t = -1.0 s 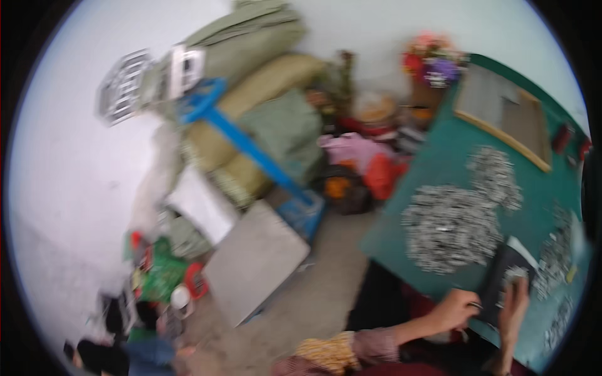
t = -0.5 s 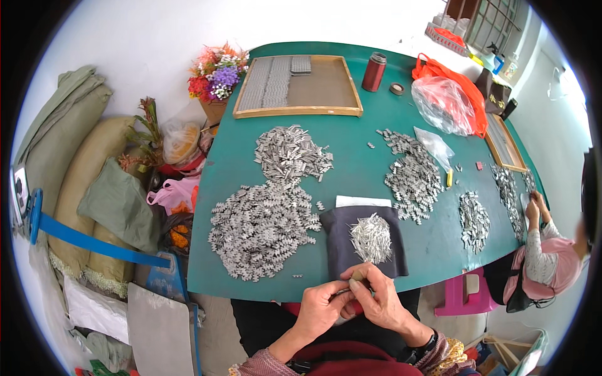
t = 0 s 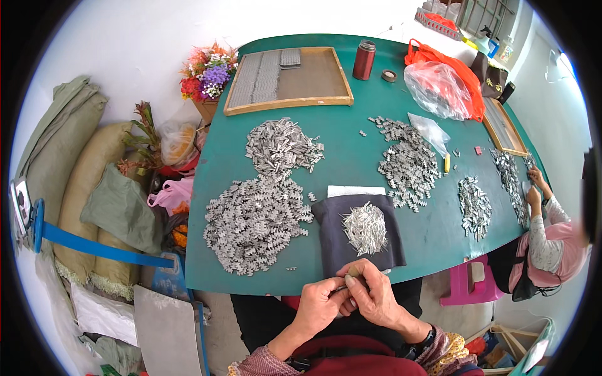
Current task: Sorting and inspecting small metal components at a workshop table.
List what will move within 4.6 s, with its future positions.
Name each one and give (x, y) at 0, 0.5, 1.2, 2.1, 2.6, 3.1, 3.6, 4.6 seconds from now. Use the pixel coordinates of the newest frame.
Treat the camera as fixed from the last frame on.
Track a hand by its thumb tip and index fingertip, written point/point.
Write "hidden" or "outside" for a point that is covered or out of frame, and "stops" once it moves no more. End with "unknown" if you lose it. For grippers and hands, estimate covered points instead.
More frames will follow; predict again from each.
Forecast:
pile of small metal links: (409, 165) (409, 165) (409, 165) (409, 165) (409, 165) (423, 157) (423, 166) (418, 171)
left hand: (350, 287)/(353, 289) (348, 293)/(352, 294) (352, 295)/(352, 280) (345, 305)/(350, 286) (344, 301)/(346, 284) (344, 287)/(348, 288) (350, 286)/(352, 286) (326, 282)/(328, 281)
right hand: (350, 279)/(349, 278) (351, 287)/(352, 284) (360, 300)/(349, 284) (360, 289)/(355, 281) (363, 286)/(359, 277) (401, 194)/(405, 174) (409, 227)/(408, 214) (386, 177)/(386, 158)

